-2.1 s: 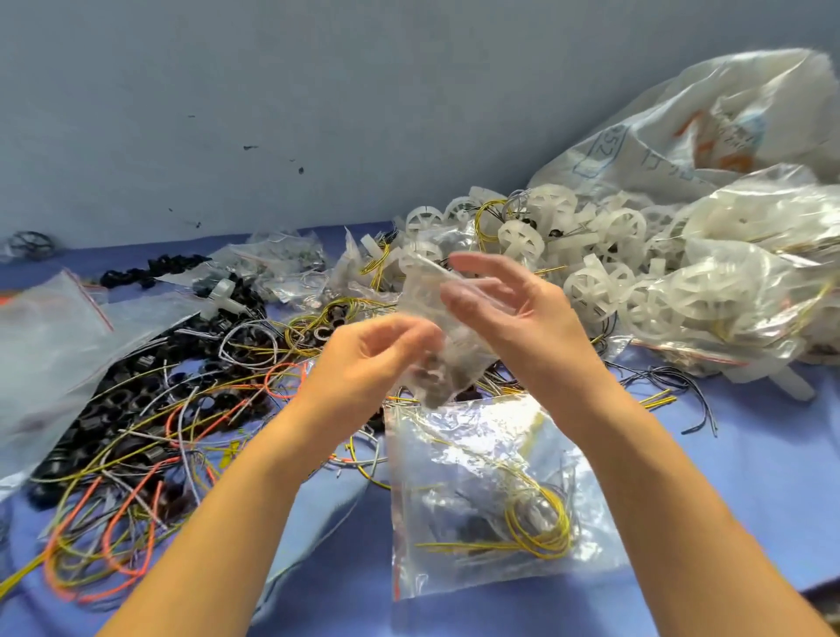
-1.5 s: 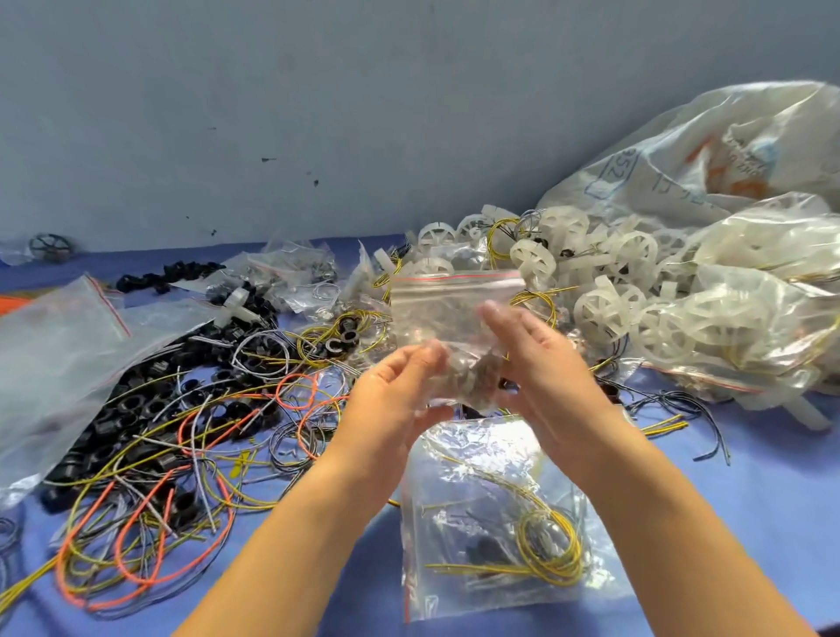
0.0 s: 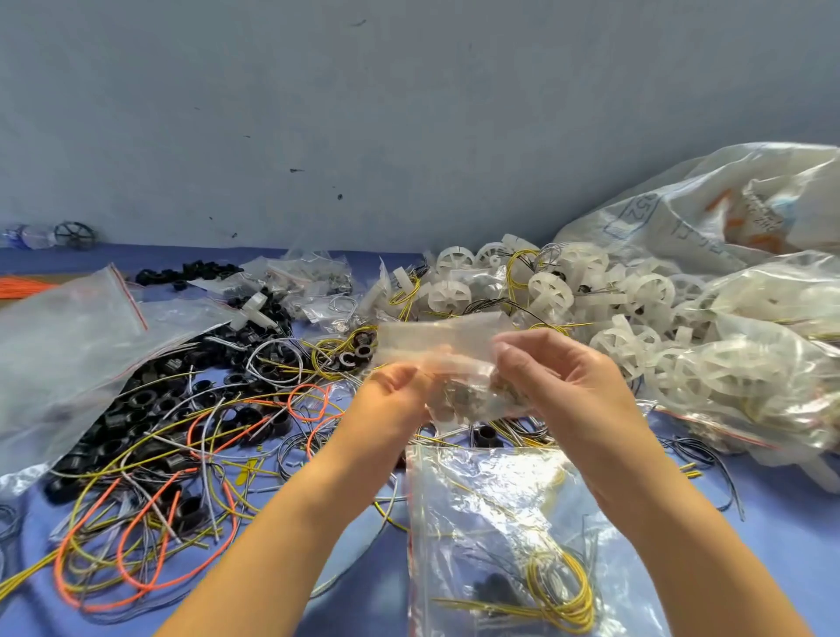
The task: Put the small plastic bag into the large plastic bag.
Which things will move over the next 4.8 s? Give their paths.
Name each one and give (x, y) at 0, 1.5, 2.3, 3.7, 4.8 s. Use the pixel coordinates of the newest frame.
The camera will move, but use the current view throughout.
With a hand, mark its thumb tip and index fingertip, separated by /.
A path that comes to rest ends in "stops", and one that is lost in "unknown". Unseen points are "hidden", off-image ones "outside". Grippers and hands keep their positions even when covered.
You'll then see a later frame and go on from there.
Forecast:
small clear zip bag of metal parts: (446, 368) (464, 390) (452, 371) (431, 417) hidden
large clear zip bag with yellow wires: (525, 545) (525, 545) (525, 545) (525, 545) (562, 543)
left hand: (467, 359)/(475, 369) (466, 389)/(462, 377) (443, 377)/(458, 374) (407, 421)/(417, 404) (484, 520)/(497, 516)
right hand: (495, 350)/(485, 350) (454, 395)/(450, 376) (475, 366)/(461, 371) (441, 382)/(420, 412) (434, 459)/(423, 481)

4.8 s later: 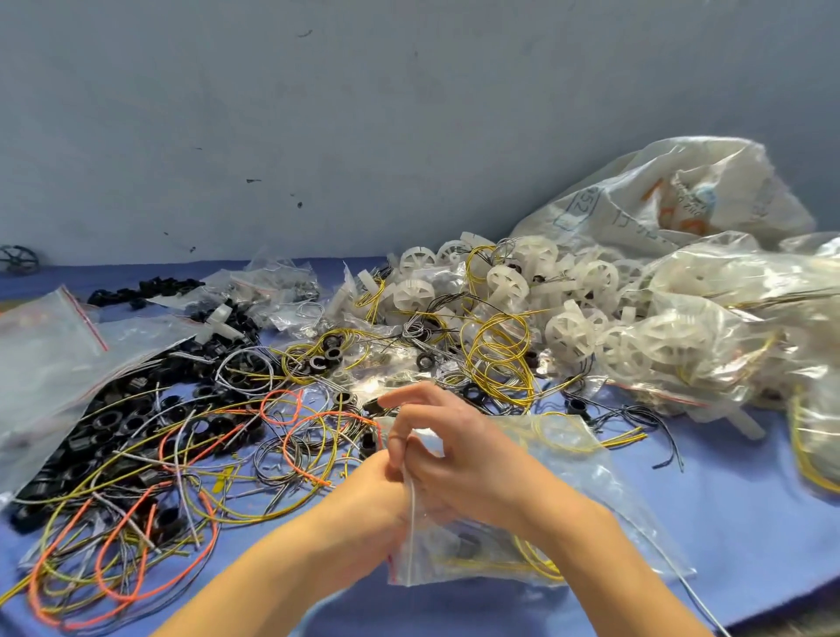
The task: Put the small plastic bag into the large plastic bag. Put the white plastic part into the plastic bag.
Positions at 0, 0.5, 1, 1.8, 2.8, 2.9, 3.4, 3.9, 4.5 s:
large clear zip bag with yellow wires: (525, 506) (534, 511) (505, 516) (508, 527) stops
white plastic spoked wheel: (507, 284) (507, 284) (507, 284) (507, 284) (507, 284) (507, 284) (507, 284) (510, 281) (372, 344)
right hand: (404, 443)/(394, 463) (414, 438)/(401, 456) (509, 377)/(484, 374) (463, 400)/(442, 401) (446, 397)/(426, 400) (452, 390)/(432, 392) (511, 366)/(490, 367) (557, 362)/(534, 362) (442, 425)/(378, 423)

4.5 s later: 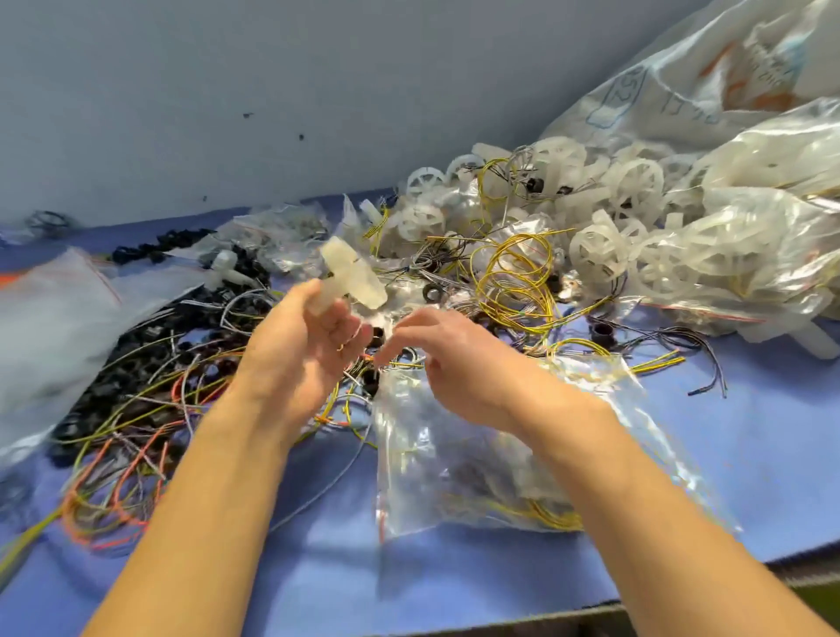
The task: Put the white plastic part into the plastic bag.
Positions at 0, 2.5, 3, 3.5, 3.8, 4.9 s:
small clear zip bag of metal parts: (541, 473) hidden hidden (552, 435) (535, 439) (535, 439)
large clear zip bag with yellow wires: (512, 453) (476, 422) (482, 427) (486, 424) (463, 426) (463, 426)
white plastic spoked wheel: (350, 274) hidden hidden (522, 388) stops
right hand: (439, 359)/(368, 360) (342, 377)/(313, 392) (347, 368)/(316, 376) (564, 287)/(545, 269) (544, 300)/(544, 276) (584, 267)/(584, 243)

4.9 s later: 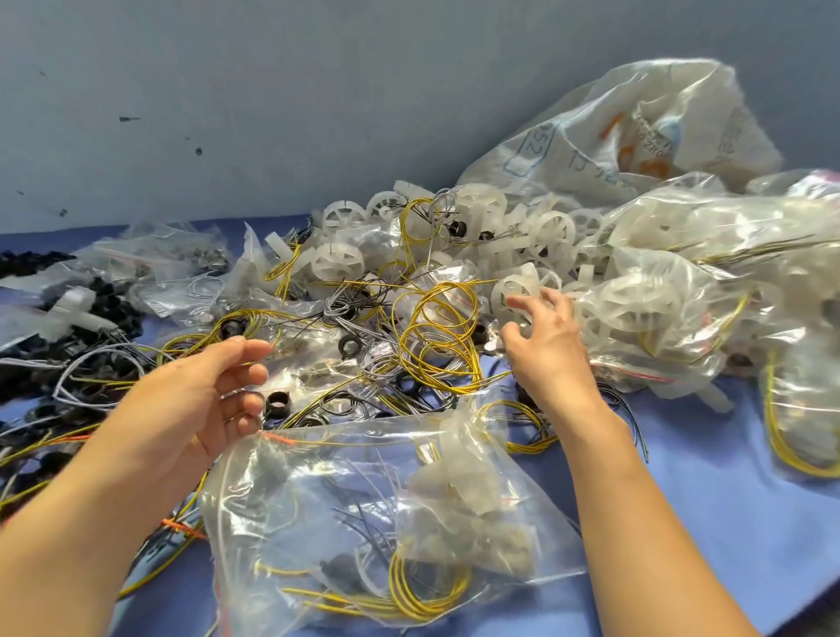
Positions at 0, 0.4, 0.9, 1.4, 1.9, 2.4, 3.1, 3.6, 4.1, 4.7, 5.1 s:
large clear zip bag with yellow wires: (387, 519) (387, 519) (387, 519) (387, 519) (387, 519) (380, 519) (375, 512) (380, 487) (397, 430) (360, 388) (340, 397)
white plastic spoked wheel: (521, 297) (506, 305) (348, 262) (201, 334) (69, 393) (42, 468) (180, 567) (324, 507) hidden hidden hidden
left hand: (246, 333)/(272, 348) (237, 338)/(265, 351) (216, 310)/(249, 314) (250, 316)/(277, 326) (196, 347)/(240, 338) (98, 429)/(114, 474) (223, 509)/(256, 530) (295, 472)/(303, 487) (285, 351)/(331, 424) (216, 298)/(199, 311) (127, 244)/(108, 262)
right hand: (511, 320)/(509, 295) (504, 313)/(485, 303) (406, 274)/(400, 251) (314, 327)/(297, 297) (264, 355)/(221, 316) (264, 401)/(223, 379) (239, 418)/(213, 404) (245, 381)/(202, 375) (333, 268)/(295, 250) (490, 199)/(504, 132) (494, 200)/(519, 127)

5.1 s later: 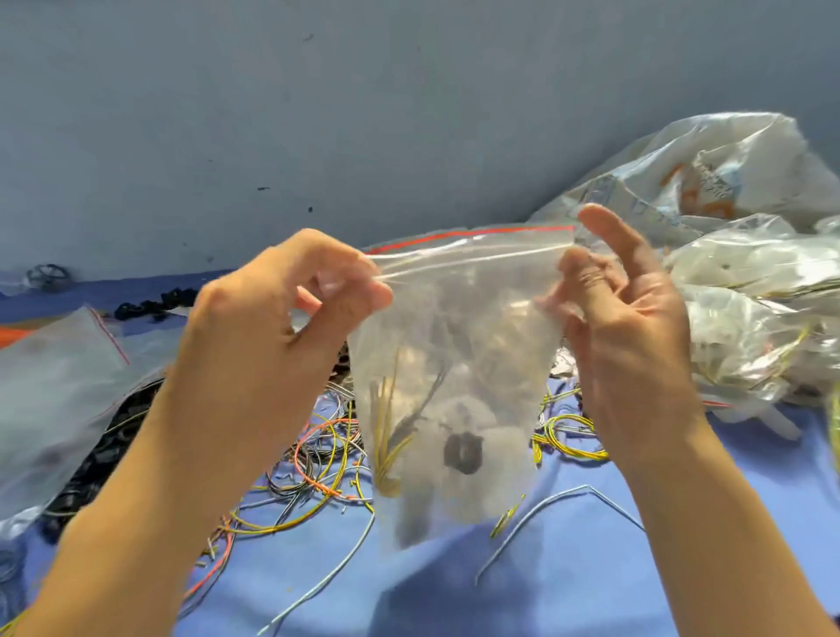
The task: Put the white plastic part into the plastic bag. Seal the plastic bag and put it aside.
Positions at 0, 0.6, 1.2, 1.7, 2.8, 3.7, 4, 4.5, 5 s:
large clear zip bag with yellow wires: (455, 381) (432, 377) (449, 444) (444, 459) (437, 474) (422, 473) (419, 469) stops
left hand: (386, 283)/(381, 291) (335, 285)/(309, 226) (362, 350)/(356, 316) (388, 358)/(385, 318) (386, 368)/(391, 367) (387, 361)/(387, 363) (388, 361)/(390, 361) (411, 359)/(427, 346) (406, 351)/(405, 374)
right hand: (560, 254)/(577, 210) (515, 282)/(495, 295) (487, 333)/(478, 335) (392, 359)/(399, 351) (390, 364)/(393, 361) (414, 352)/(414, 352) (412, 345)/(414, 347) (399, 348)/(388, 341) (395, 351)/(388, 345)

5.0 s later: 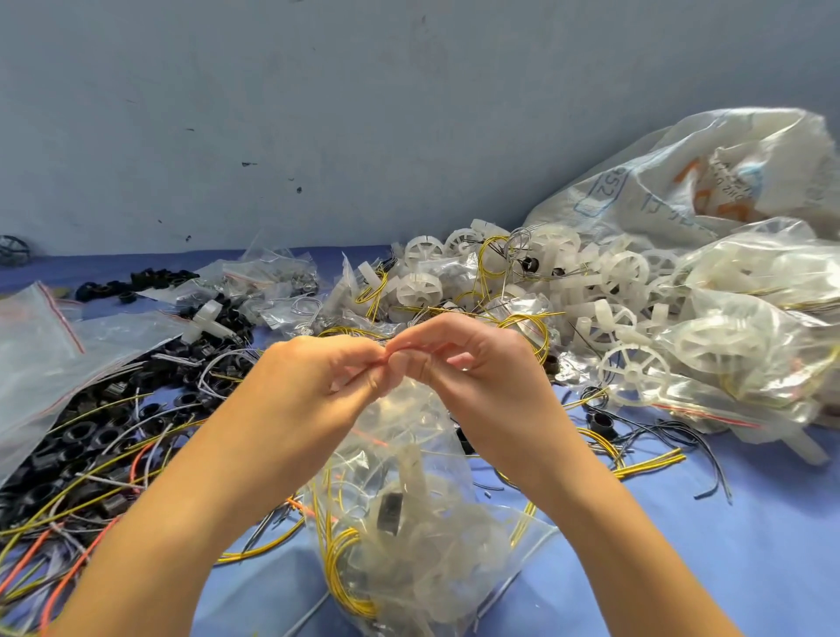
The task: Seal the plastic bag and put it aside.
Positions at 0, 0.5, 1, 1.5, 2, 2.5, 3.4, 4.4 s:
large clear zip bag with yellow wires: (417, 503) (418, 504) (433, 474) (444, 503) (450, 504) (449, 499) (437, 484) (416, 487)
left hand: (406, 361)/(403, 387) (391, 363)/(397, 392) (336, 372)/(341, 394) (378, 358)/(388, 344) (385, 355)/(399, 338) (384, 348)/(398, 329) (340, 329)/(351, 335) (400, 342)/(419, 337)
right hand: (392, 359)/(384, 352) (405, 354)/(390, 349) (490, 306)/(479, 307) (363, 369)/(376, 342) (386, 359)/(389, 356) (391, 351)/(390, 345) (424, 346)/(432, 350) (407, 337)/(397, 333)

